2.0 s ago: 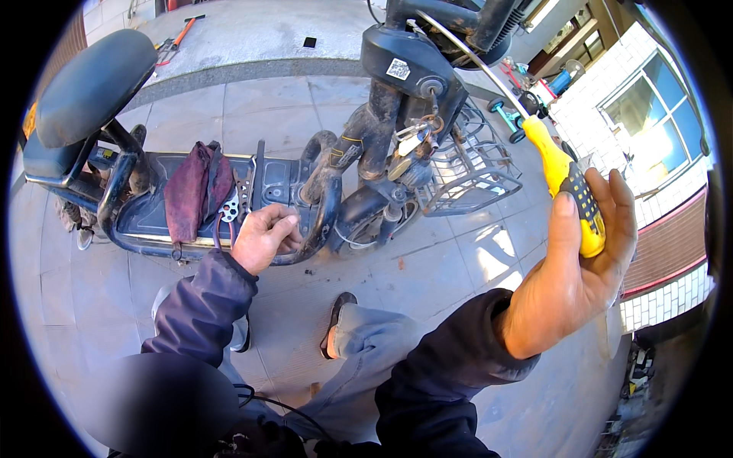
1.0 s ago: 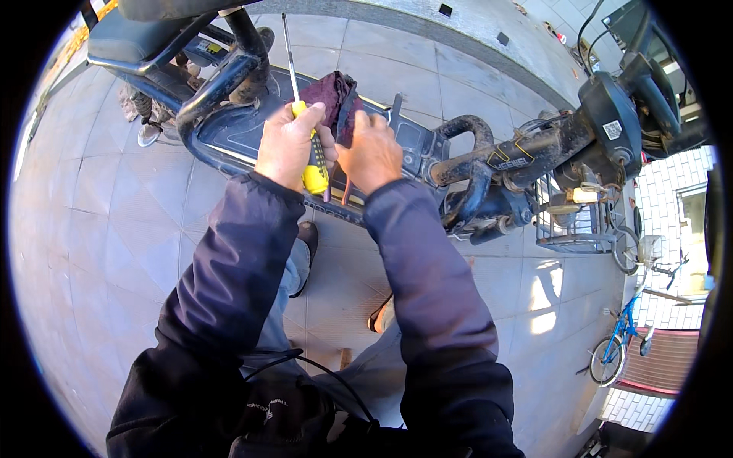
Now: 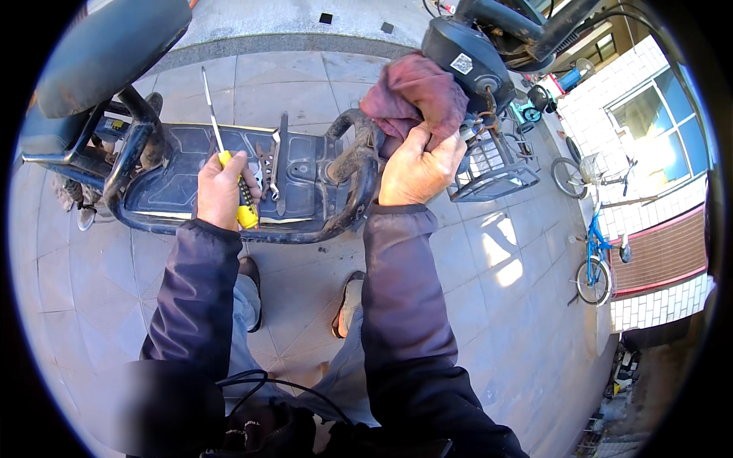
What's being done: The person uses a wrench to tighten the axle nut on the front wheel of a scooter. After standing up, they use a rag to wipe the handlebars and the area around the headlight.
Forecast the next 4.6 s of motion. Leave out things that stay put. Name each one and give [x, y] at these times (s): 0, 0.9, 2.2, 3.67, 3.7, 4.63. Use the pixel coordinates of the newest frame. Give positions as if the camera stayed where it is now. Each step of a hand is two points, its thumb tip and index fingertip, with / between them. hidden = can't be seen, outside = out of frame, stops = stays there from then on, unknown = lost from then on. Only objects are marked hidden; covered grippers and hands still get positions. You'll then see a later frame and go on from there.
yellow-handled screwdriver: [226, 159] [313, 164] [294, 170] [277, 173] [278, 173] [288, 177]
maroon rag: [415, 101] [345, 123] [426, 113] [416, 149] [416, 150] [400, 161]
left hand: [244, 152]/[244, 160] [331, 164]/[335, 153] [315, 171]/[319, 174] [297, 171]/[300, 172] [299, 172]/[302, 173] [309, 178]/[313, 181]
right hand: [427, 123]/[441, 112] [355, 151]/[360, 146] [443, 121]/[447, 128] [424, 137]/[433, 141] [422, 135]/[432, 141] [431, 134]/[443, 131]

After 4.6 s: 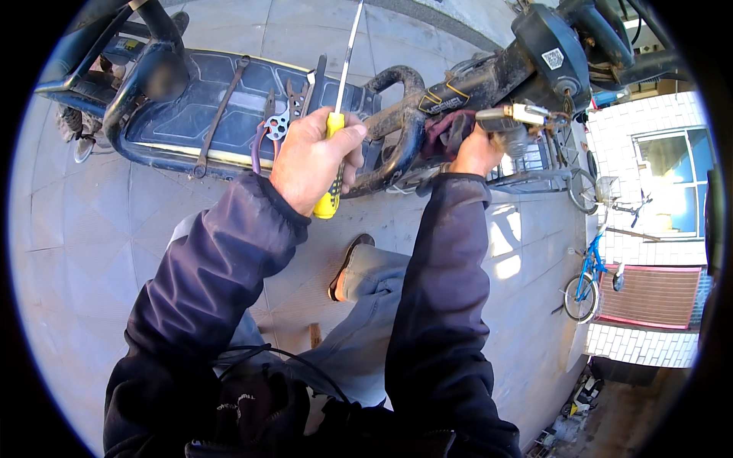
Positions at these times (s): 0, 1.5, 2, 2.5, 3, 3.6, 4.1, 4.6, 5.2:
yellow-handled screwdriver: [336, 123] [295, 97] [304, 112] [315, 118] [304, 109] [297, 102] [299, 107] [307, 109] [316, 117]
maroon rag: [450, 133] [457, 144] [456, 128] [457, 134] [452, 153] [404, 180] [414, 189] [464, 182] [468, 183]
left hand: [362, 128]/[363, 133] [320, 97]/[320, 102] [330, 115]/[329, 120] [339, 123]/[338, 129] [329, 111]/[328, 118] [321, 104]/[322, 110] [325, 107]/[325, 115] [333, 113]/[332, 117] [339, 120]/[338, 124]
right hand: [487, 114]/[496, 113] [463, 144]/[473, 147] [442, 136]/[460, 118] [453, 143]/[466, 125] [440, 163]/[450, 149] [413, 175]/[406, 172] [419, 181]/[422, 173] [491, 181]/[494, 176] [463, 186]/[473, 179]

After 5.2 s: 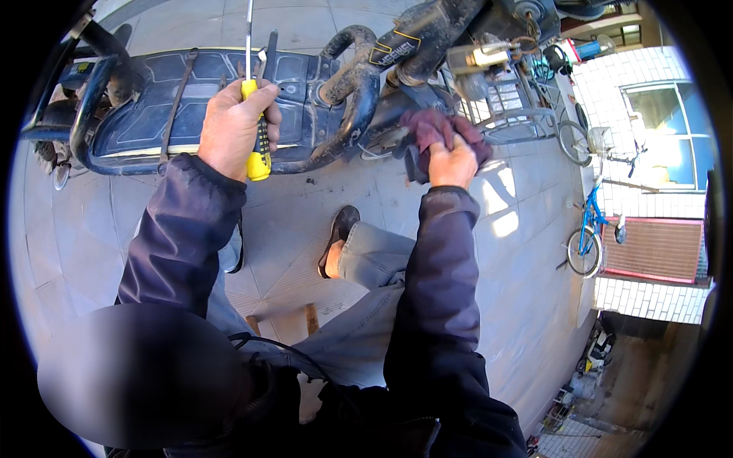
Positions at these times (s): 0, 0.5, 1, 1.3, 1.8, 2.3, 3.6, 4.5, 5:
yellow-handled screwdriver: [250, 89] [238, 91] [258, 94] [251, 91] [255, 89] [189, 97] [130, 143] [127, 164] [142, 146]
maroon rag: [441, 137] [425, 87] outside [442, 19] outside [409, 64] [306, 132] [279, 180] [319, 160]
left hand: [273, 87]/[275, 92] [262, 86]/[265, 91] [284, 90]/[285, 97] [277, 88]/[278, 96] [281, 88]/[284, 95] [210, 89]/[216, 92] [142, 142]/[148, 151] [141, 146]/[146, 155] [156, 143]/[164, 148]
right hand: [435, 141]/[446, 132] [433, 70]/[454, 71] [423, 4]/[489, 2] [415, 26]/[461, 39] [415, 0]/outside [416, 74]/[418, 62] [326, 133]/[322, 130] [287, 190]/[284, 186] [335, 170]/[329, 162]

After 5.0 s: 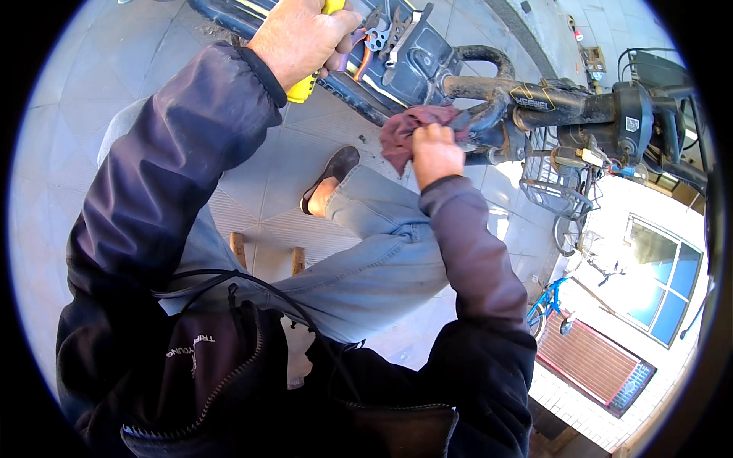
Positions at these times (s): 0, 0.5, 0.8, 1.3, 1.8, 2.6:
yellow-handled screwdriver: [333, 7] [339, 6] outside outside outside [371, 47]
maroon rag: [415, 132] [504, 124] [485, 117] [483, 127] [436, 143] [295, 86]
left hand: [358, 18]/[350, 28] [367, 18]/[359, 28] [365, 9]/[357, 18] [357, 11]/[349, 19] [342, 6]/[335, 17] [371, 70]/[359, 57]
right hand: [423, 148]/[421, 139] [510, 121]/[499, 118] [518, 119]/[499, 105] [504, 124]/[488, 121] [424, 140]/[441, 148] [335, 111]/[346, 108]

